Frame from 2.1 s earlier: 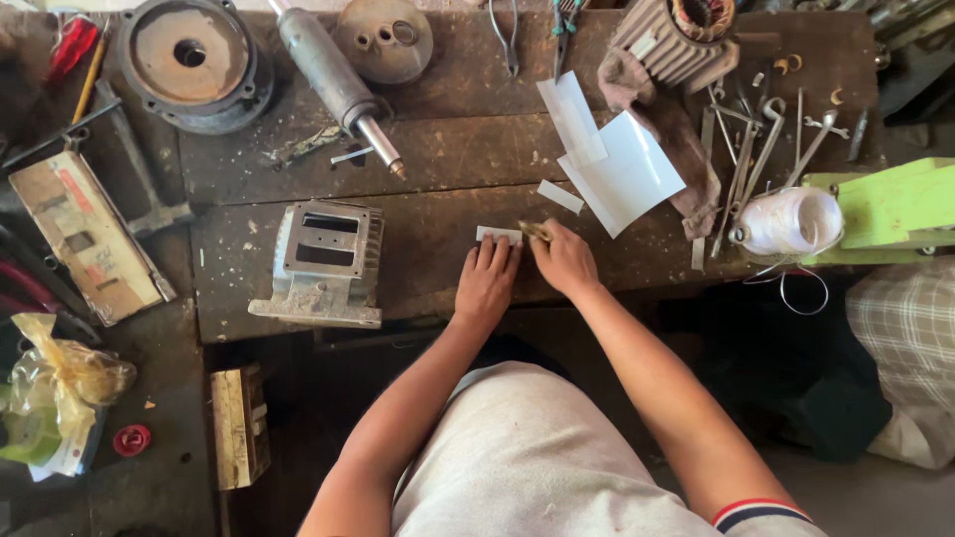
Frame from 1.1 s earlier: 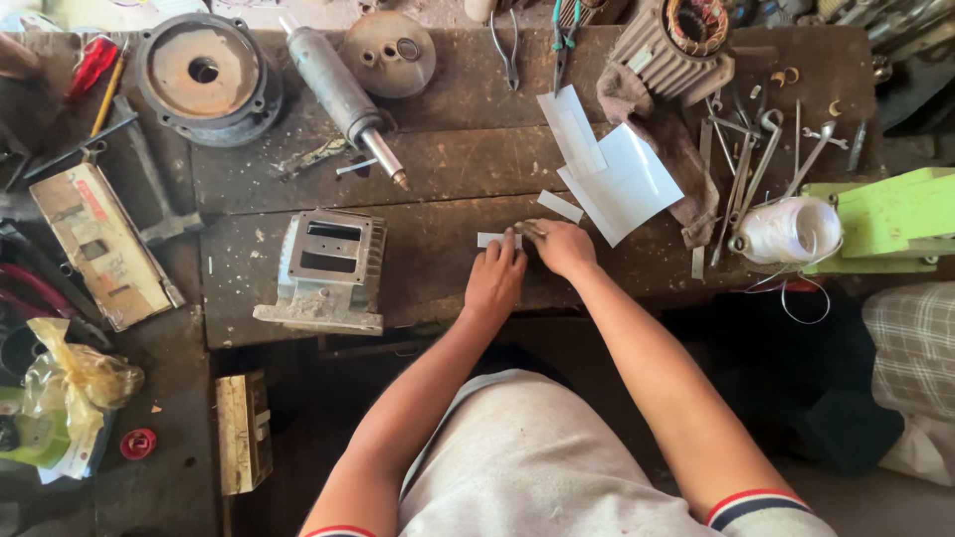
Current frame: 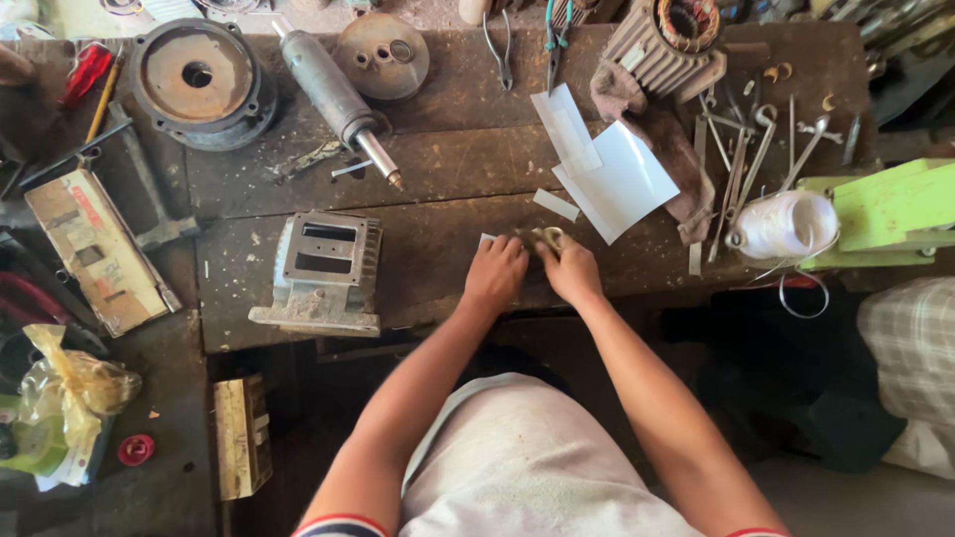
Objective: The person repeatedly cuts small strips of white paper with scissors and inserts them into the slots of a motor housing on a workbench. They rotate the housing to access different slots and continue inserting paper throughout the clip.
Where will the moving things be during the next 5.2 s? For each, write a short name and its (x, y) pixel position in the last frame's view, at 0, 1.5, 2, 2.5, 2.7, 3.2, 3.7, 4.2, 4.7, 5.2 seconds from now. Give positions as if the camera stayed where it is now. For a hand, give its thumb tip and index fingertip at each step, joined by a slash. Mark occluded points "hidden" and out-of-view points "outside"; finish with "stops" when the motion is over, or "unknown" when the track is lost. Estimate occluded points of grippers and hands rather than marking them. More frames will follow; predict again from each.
brass-handled scissors: (549, 240) (508, 235) stops
grey finned motor housing: (324, 270) (324, 270) (324, 270) (294, 222) (295, 223) (292, 233) stops
small white paper strip: (491, 239) (472, 270) (407, 290) hidden hidden hidden (325, 299) (398, 293) (397, 284) (373, 284)
left hand: (522, 264)/(521, 255) (462, 246)/(463, 235) (384, 286)/(378, 277) (230, 246)/(214, 229) (235, 253)/(226, 240) (237, 252)/(227, 239) (252, 246)/(236, 231) (396, 293)/(379, 289) (378, 296)/(367, 297) (287, 253)/(277, 254)
right hand: (539, 238)/(551, 233) (489, 261)/(483, 230) (403, 301)/(396, 271) (302, 299)/(299, 295) (301, 302)/(300, 297) (300, 302)/(306, 289) (319, 306)/(331, 295) (379, 303)/(387, 288) (394, 314)/(394, 279) (359, 293)/(358, 273)

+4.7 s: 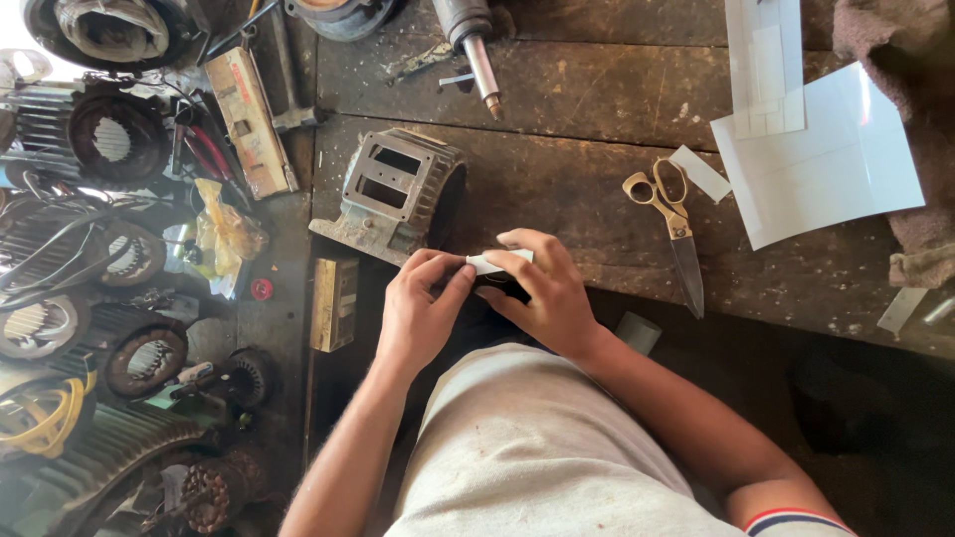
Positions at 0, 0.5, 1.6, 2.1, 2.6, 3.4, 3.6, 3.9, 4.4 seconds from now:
small white paper strip: (498, 261) (491, 240) hidden hidden hidden hidden (455, 231) (450, 224) (449, 225)
left hand: (471, 271)/(466, 264) (390, 206)/(384, 202) (371, 164)/(359, 155) (369, 164)/(358, 157) (367, 166)/(358, 159) (367, 165)/(357, 156) (368, 167)/(359, 158) (363, 169)/(350, 159) (303, 188)/(368, 192)
right hand: (487, 292)/(495, 257) (473, 245)/(480, 223) (438, 223)/(441, 217) (437, 219)/(440, 211) (436, 223)/(436, 214) (434, 218)/(437, 219) (446, 234)/(457, 218) (445, 231)/(447, 220) (449, 231)/(454, 219)

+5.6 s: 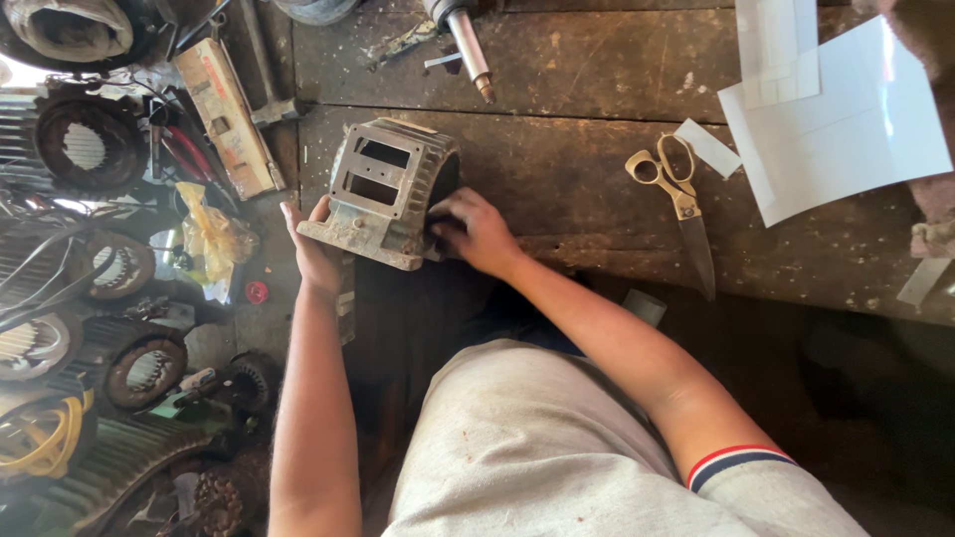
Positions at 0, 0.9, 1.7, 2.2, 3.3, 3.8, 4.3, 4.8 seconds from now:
grey finned motor housing: (385, 189) (369, 228) (332, 247) (355, 235) (411, 274) (442, 313) stops
small white paper strip: (707, 148) (707, 148) (707, 148) (707, 148) (794, 261) (816, 294) (661, 351) (632, 365)
left hand: (283, 211)/(340, 193) (421, 239)/(386, 202) (312, 215)/(311, 176) (318, 211)/(312, 171) (464, 261)/(442, 230) (594, 340)/(599, 329) (649, 361)/(658, 353) (640, 344)/(645, 339)
right hand: (441, 230)/(439, 212) (582, 256)/(574, 242) (584, 284)/(578, 275) (615, 275)/(616, 262) (807, 325)/(811, 304) (831, 343)/(833, 330) (681, 397)/(686, 392) (657, 410)/(669, 413)

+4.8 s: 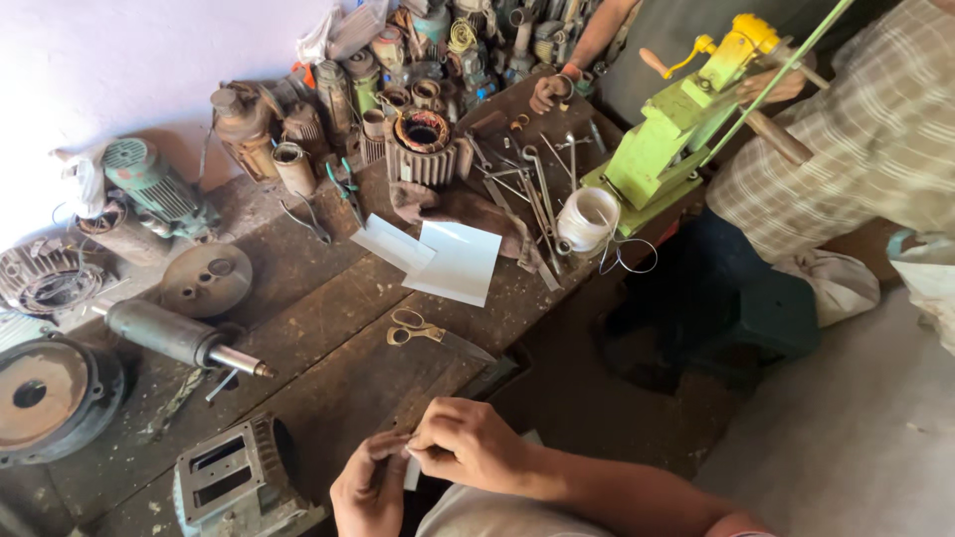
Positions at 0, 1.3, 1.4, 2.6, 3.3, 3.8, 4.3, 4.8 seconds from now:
brass-handled scissors: (433, 333) (433, 333) (433, 333) (433, 333) (433, 333) (433, 333) (407, 330) (416, 335)
small white paper strip: (412, 467) (390, 463) (394, 457) (399, 467) (419, 455) (407, 395) (382, 350) (383, 347)
left hand: (405, 451)/(401, 443) (391, 457)/(371, 456) (391, 459)/(368, 460) (400, 449)/(394, 442) (407, 443)/(404, 441) (405, 390)/(398, 382) (421, 373)/(408, 349) (417, 379)/(406, 350)
right hand: (415, 452)/(417, 444) (410, 449)/(409, 431) (412, 450)/(410, 428) (410, 464)/(403, 452) (422, 431)/(418, 424) (427, 376)/(426, 370) (416, 333)/(424, 325) (422, 340)/(424, 335)

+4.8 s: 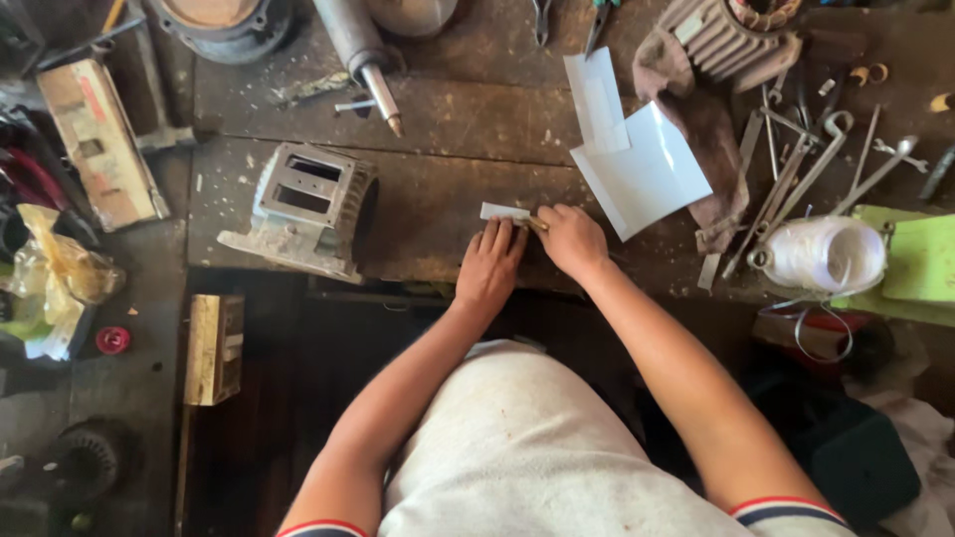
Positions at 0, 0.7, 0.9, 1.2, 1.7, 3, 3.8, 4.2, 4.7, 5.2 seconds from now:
brass-handled scissors: (537, 224) (577, 239) (590, 241) (569, 220) (532, 204) (568, 197) stops
grey finned motor housing: (307, 207) (307, 207) (307, 207) (307, 207) (307, 207) (307, 207) (294, 214) (288, 217) (311, 252) (342, 230)
small white paper strip: (504, 213) (534, 237) (540, 238) (522, 232) (498, 223) (391, 243) hidden hidden hidden hidden
left hand: (509, 262)/(519, 230) (540, 268)/(529, 256) (530, 227)/(526, 221) (523, 226)/(521, 222) (505, 262)/(516, 230) (359, 248)/(348, 226) (272, 219)/(252, 191) (271, 224)/(248, 196) (195, 208)/(205, 208) (295, 227)/(293, 205)
right hand: (538, 232)/(544, 229) (543, 231)/(540, 223) (553, 226)/(556, 222) (553, 216)/(565, 210) (527, 213)/(526, 207) (379, 257)/(381, 229) (343, 223)/(340, 214) (344, 229)/(342, 205) (367, 246)/(374, 236) (387, 245)/(377, 228)

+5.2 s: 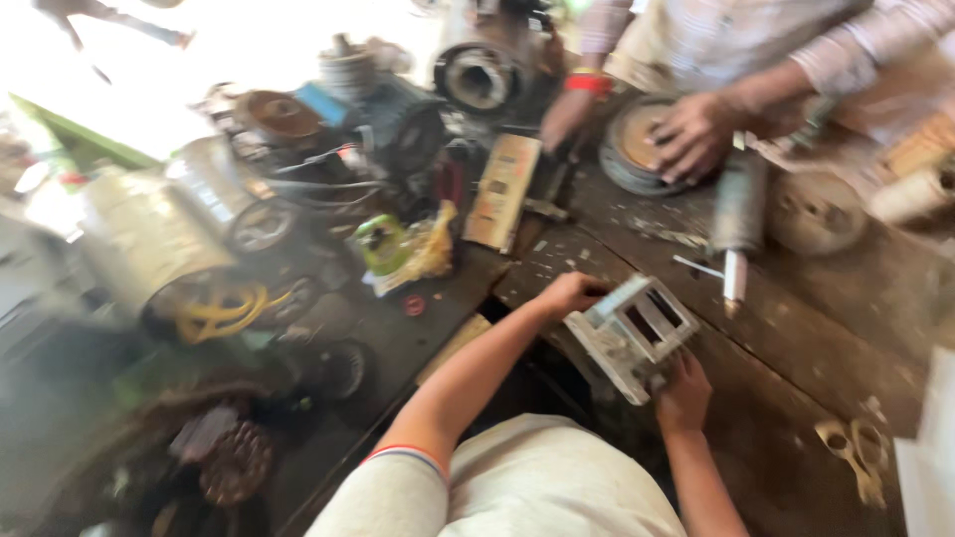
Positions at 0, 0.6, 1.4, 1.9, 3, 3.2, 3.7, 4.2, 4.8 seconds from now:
grey finned motor housing: (634, 334) (631, 335) (629, 318) (653, 352) stops
small white paper strip: hidden hidden hidden outside (817, 461) stops
left hand: (605, 305)/(616, 290) (610, 299)/(609, 295) (616, 285)/(634, 283) (570, 344)/(575, 341) outside outside outside outside outside
right hand: (663, 377)/(669, 359) (646, 385)/(648, 353) outside outside outside outside outside outside outside

